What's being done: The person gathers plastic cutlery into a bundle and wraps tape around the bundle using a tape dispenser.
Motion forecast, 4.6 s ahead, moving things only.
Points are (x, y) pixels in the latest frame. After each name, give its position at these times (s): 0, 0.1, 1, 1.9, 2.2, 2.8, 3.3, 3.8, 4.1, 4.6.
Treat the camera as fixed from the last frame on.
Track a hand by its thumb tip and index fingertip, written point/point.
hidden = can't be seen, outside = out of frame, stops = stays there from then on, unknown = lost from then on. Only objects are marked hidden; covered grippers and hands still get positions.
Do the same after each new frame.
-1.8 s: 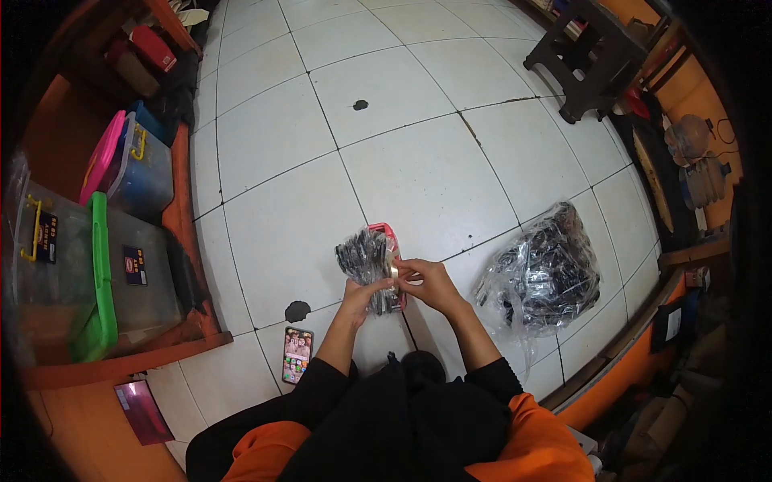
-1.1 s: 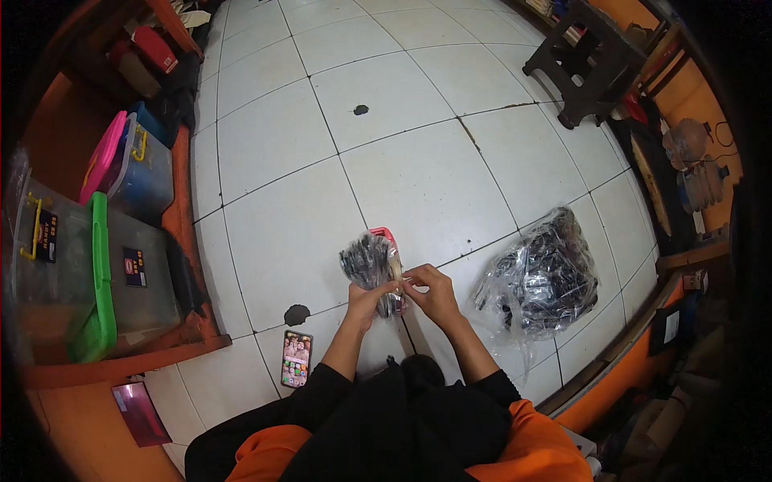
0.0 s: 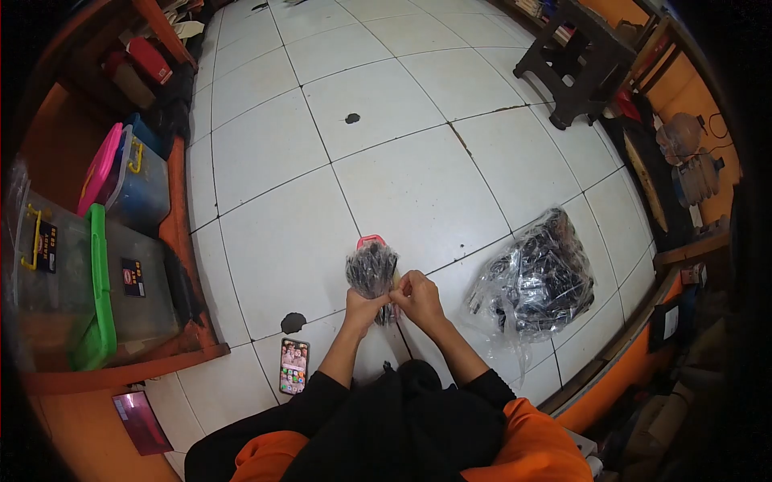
roll of clear yellowish tape: (396, 283) (397, 282) (393, 280) (390, 279) stops
right hand: (395, 292)/(404, 289) (398, 290)/(407, 287) (398, 288)/(398, 282) (397, 288)/(396, 280) (394, 286)/(393, 280) (393, 286)/(389, 277) (391, 280)/(389, 274) (400, 290)/(399, 277) (393, 294)/(389, 281) (395, 295)/(392, 286)

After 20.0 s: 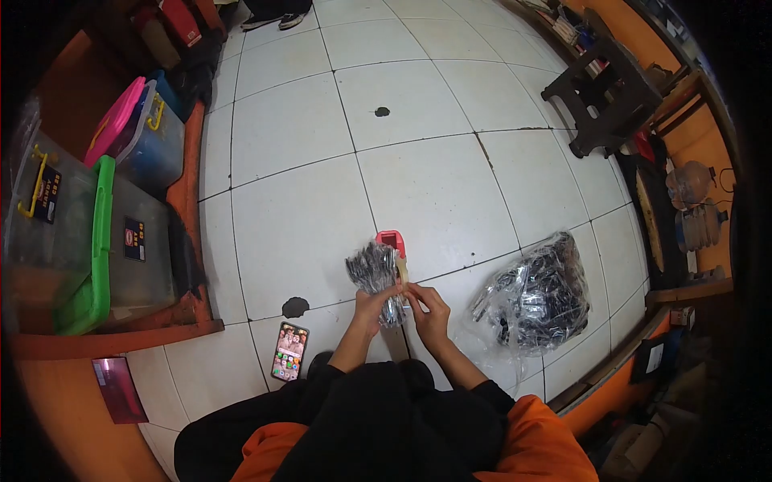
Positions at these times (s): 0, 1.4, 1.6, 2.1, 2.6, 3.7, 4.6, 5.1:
bundle of wrapped black plastic cutlery: (378, 281) (376, 279) (375, 278) (377, 279) (377, 278) (336, 269) (390, 262) (386, 266)
left hand: (400, 288)/(395, 280) (398, 285)/(395, 277) (398, 287)/(393, 277) (396, 288)/(391, 279) (398, 287)/(394, 279) (359, 273)/(354, 267) (411, 270)/(405, 267) (408, 275)/(401, 271)
right hand: (410, 295)/(411, 286) (408, 291)/(409, 287) (402, 290)/(408, 287) (398, 287)/(404, 278) (410, 294)/(408, 283) (419, 268)/(416, 255) (418, 285)/(417, 276) (417, 292)/(414, 283)

